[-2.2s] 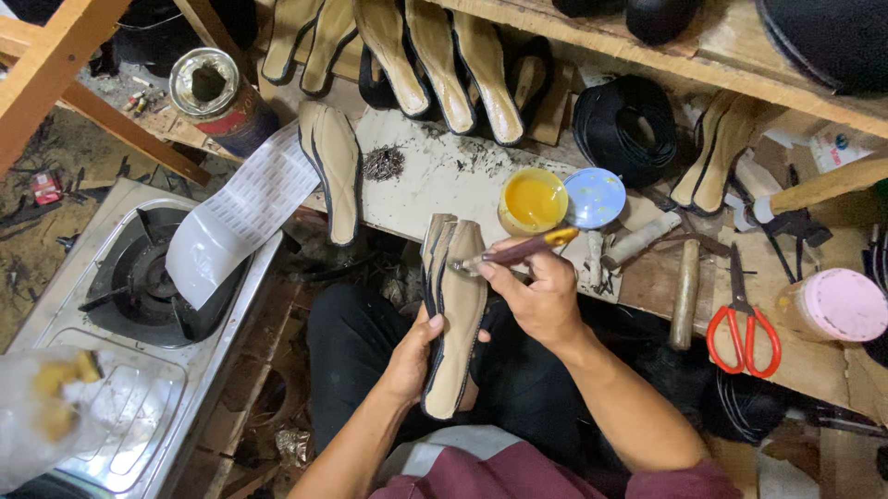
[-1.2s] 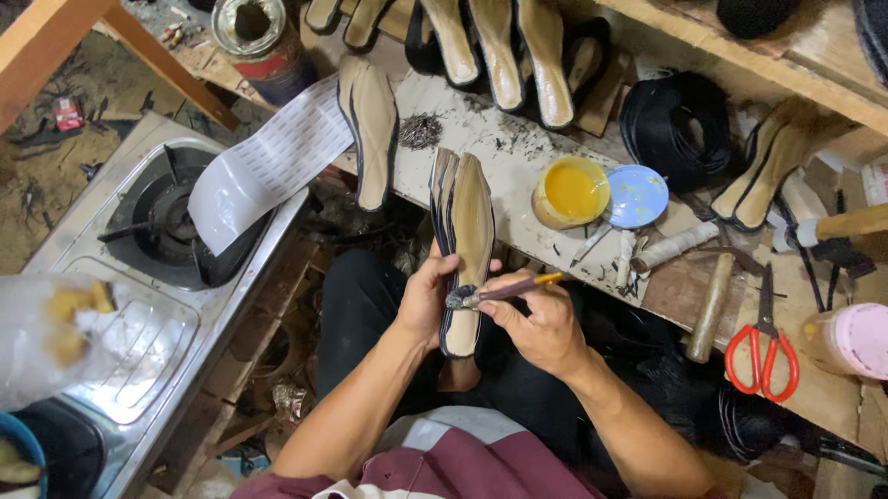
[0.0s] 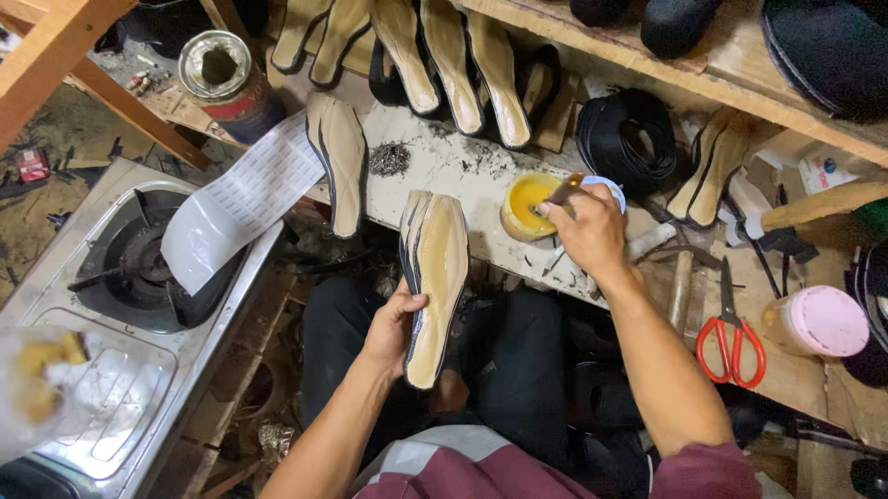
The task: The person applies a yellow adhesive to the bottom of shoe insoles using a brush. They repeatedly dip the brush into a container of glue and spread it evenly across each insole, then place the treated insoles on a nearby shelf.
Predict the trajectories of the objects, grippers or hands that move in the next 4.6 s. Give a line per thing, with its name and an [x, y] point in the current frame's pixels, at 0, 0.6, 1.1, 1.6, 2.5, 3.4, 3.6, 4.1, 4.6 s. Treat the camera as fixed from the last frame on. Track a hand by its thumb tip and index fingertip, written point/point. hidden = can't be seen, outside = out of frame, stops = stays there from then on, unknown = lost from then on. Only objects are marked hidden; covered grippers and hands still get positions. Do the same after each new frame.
glue brush with purple and yellow handle: [561, 194] [583, 207] [523, 283] [521, 242] [510, 297] [515, 287] [501, 281] [504, 277] [503, 287]
tan insole with black edge: [437, 288] [472, 308] [455, 290] [450, 290] [439, 253] [424, 229] [439, 231] [433, 213] [447, 219]
tan insole with black edge: hidden hidden hidden hidden hidden [380, 218] [388, 210] [387, 205] [395, 203]
left hand: [421, 301]/[435, 261] [445, 321]/[470, 280] [435, 304]/[456, 262] [433, 302]/[454, 257] [423, 269]/[429, 227] [419, 253]/[404, 211] [433, 254]/[411, 212] [437, 241]/[416, 208] [443, 242]/[412, 208]
right hand: [543, 206]/[554, 201] [555, 221]/[558, 208] [503, 302]/[503, 288] [495, 259]/[497, 246] [482, 298]/[486, 292] [495, 311]/[511, 271] [488, 315]/[509, 258] [493, 311]/[520, 248] [485, 318]/[517, 261]

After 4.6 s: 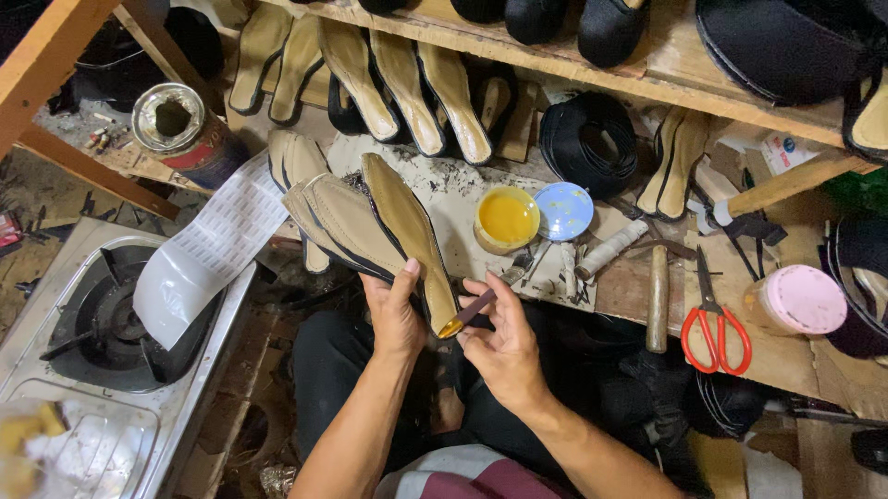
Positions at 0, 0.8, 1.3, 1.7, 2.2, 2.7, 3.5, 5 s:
glue brush with purple and yellow handle: [479, 304] [555, 156] [540, 128] [534, 134] [531, 138] [530, 138] [574, 181] [467, 280]
tan insole with black edge: [413, 243] [510, 124] [503, 111] [502, 113] [503, 115] [505, 117] [515, 128] [515, 128]
tan insole with black edge: [361, 233] [375, 285] [360, 308] [362, 314] [370, 311] [369, 310] [383, 313] [432, 332]
tan insole with black edge: [330, 233] hidden hidden hidden hidden hidden hidden [409, 299]
left hand: [413, 266]/[380, 234] [386, 295]/[383, 264] [368, 318]/[365, 284] [369, 321]/[367, 287] [377, 321]/[375, 286] [375, 319]/[375, 284] [365, 309]/[388, 293] [413, 332]/[434, 296]
right hand: [464, 337]/[489, 275] [534, 189]/[577, 136] [517, 159]/[552, 105] [522, 161]/[544, 108] [526, 162]/[537, 113] [538, 162]/[533, 116] [553, 192]/[555, 182] [448, 298]/[449, 285]

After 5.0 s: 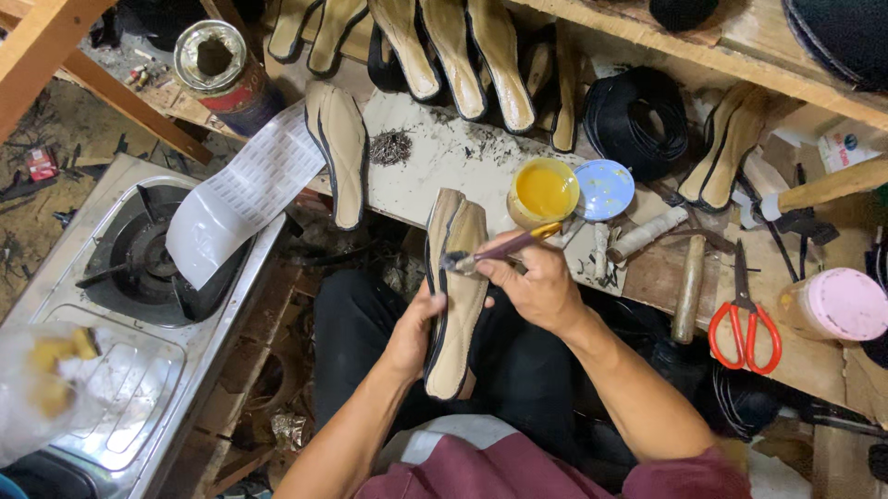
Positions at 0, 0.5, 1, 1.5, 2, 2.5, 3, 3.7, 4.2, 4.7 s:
glue brush with purple and yellow handle: [502, 248] [482, 296] [459, 362] [584, 173] [589, 199] [552, 221] [550, 232] [517, 284] [489, 341] [495, 325]
tan insole with black edge: [459, 298] [442, 270] [423, 256] [424, 282] [445, 297] [462, 306] [465, 288] [444, 235] stops
tan insole with black edge: [438, 263] [415, 240] hidden hidden hidden hidden hidden hidden hidden hidden
left hand: [440, 296]/[464, 263] [421, 269]/[443, 242] [411, 265]/[418, 226] [409, 289]/[420, 248] [424, 304]/[446, 264] [436, 312]/[464, 271] [442, 296]/[465, 252] [427, 242]/[438, 209] [426, 236]/[432, 195] [429, 248]/[433, 201]
right hand: [481, 264]/[483, 251] [461, 313]/[466, 297] [450, 367]/[448, 348] [565, 180]/[574, 178] [571, 213]/[571, 208] [532, 234]/[530, 226] [522, 253]/[521, 241] [487, 307]/[488, 289] [467, 347]/[465, 326] [477, 334]/[477, 313]

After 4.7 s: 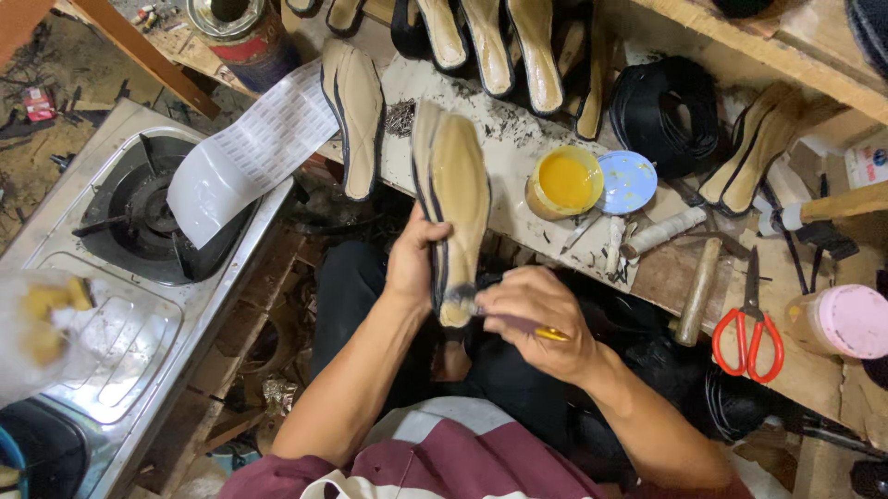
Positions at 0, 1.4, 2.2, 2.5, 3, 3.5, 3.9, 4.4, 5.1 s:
glue brush with purple and yellow handle: [508, 317] [602, 237] [534, 300] [538, 291] [579, 277] [745, 124] hidden hidden [697, 138]
tan insole with black edge: [459, 215] [481, 275] [455, 236] [455, 215] [482, 218] [674, 100] [667, 76] [657, 75] [652, 80]
tan insole with black edge: hidden [467, 236] [426, 204] [411, 194] [431, 211] [396, 250] [376, 264] [388, 271] [408, 276]
left hand: [443, 232]/[450, 183] [459, 292]/[484, 235] [440, 247]/[443, 194] [447, 237]/[434, 182] [457, 232]/[447, 191] [412, 265]/[408, 220] [390, 280]/[387, 234] [399, 284]/[396, 237] [399, 272]/[413, 245]
right hand: [487, 325]/[490, 304] [571, 234]/[579, 218] [514, 298]/[518, 279] [520, 304]/[535, 268] [545, 307]/[572, 252] [711, 151]/[760, 100] [705, 102]/[729, 66] [697, 99]/[714, 68] [680, 125]/[700, 108]

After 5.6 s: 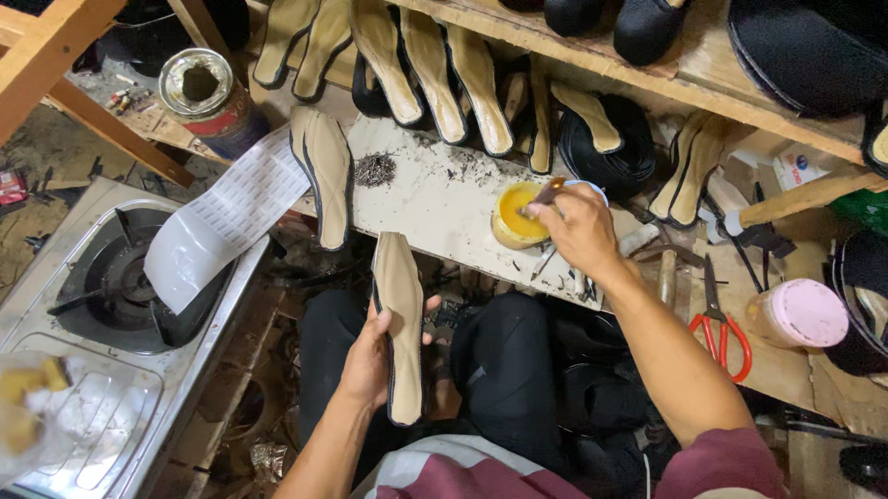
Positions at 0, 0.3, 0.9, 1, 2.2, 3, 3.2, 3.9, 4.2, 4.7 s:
glue brush with purple and yellow handle: [545, 195] [568, 192] [566, 212] [549, 221] [483, 279] [467, 330] [565, 215] [569, 212] [548, 219] [539, 239]
tan insole with black edge: [400, 324] [403, 325] [425, 317] [436, 316] [432, 279] [394, 262] [384, 268] [420, 304] [440, 319] [437, 310]
left hand: [390, 311]/[404, 275] [389, 306]/[406, 271] [412, 304]/[416, 253] [423, 304]/[427, 254] [406, 271]/[428, 237] [378, 264]/[378, 219] [369, 277]/[369, 226] [400, 306]/[415, 257] [416, 324]/[440, 271] [417, 315]/[440, 263]
right hand: [531, 209]/[537, 207] [552, 204]/[554, 197] [554, 224]/[549, 220] [531, 238]/[524, 226] [459, 296]/[459, 282] [464, 336]/[460, 319] [532, 229]/[540, 217] [550, 228]/[547, 220] [527, 232]/[526, 218] [511, 255]/[510, 243]

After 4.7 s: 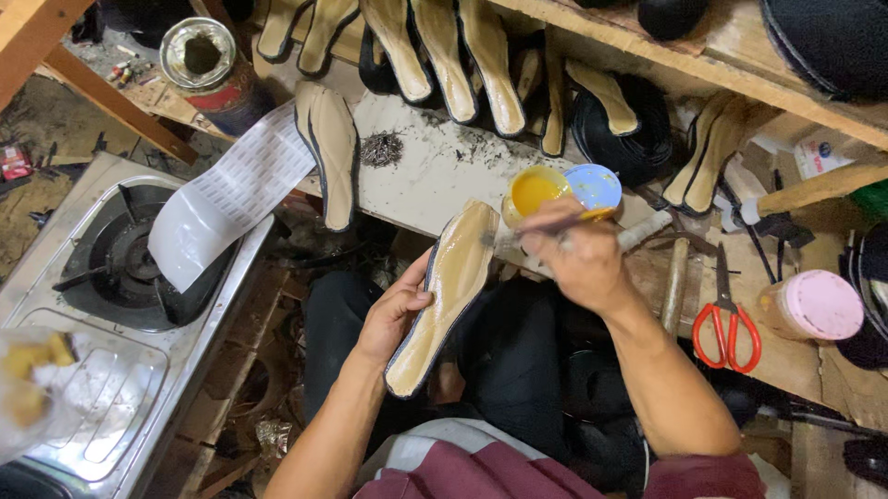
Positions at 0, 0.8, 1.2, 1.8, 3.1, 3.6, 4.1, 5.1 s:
glue brush with purple and yellow handle: [552, 225] [513, 273] [520, 272] [575, 247] [554, 282] [711, 141] [704, 122] [612, 224]
tan insole with black edge: [444, 295] [437, 256] [440, 272] [442, 301] [491, 218] [675, 128] [660, 116] [643, 103]
left hand: [424, 300]/[448, 247] [417, 261]/[427, 209] [423, 281]/[434, 226] [418, 306]/[441, 252] [430, 266]/[407, 216] [393, 308]/[403, 332] [375, 317]/[388, 349] [334, 209]/[336, 204]
right hand: [522, 241]/[521, 228] [484, 287]/[482, 275] [494, 276]/[497, 264] [537, 246]/[544, 234] [534, 308]/[563, 247] [694, 164]/[742, 120] [688, 144]/[726, 108] [596, 229]/[616, 195]

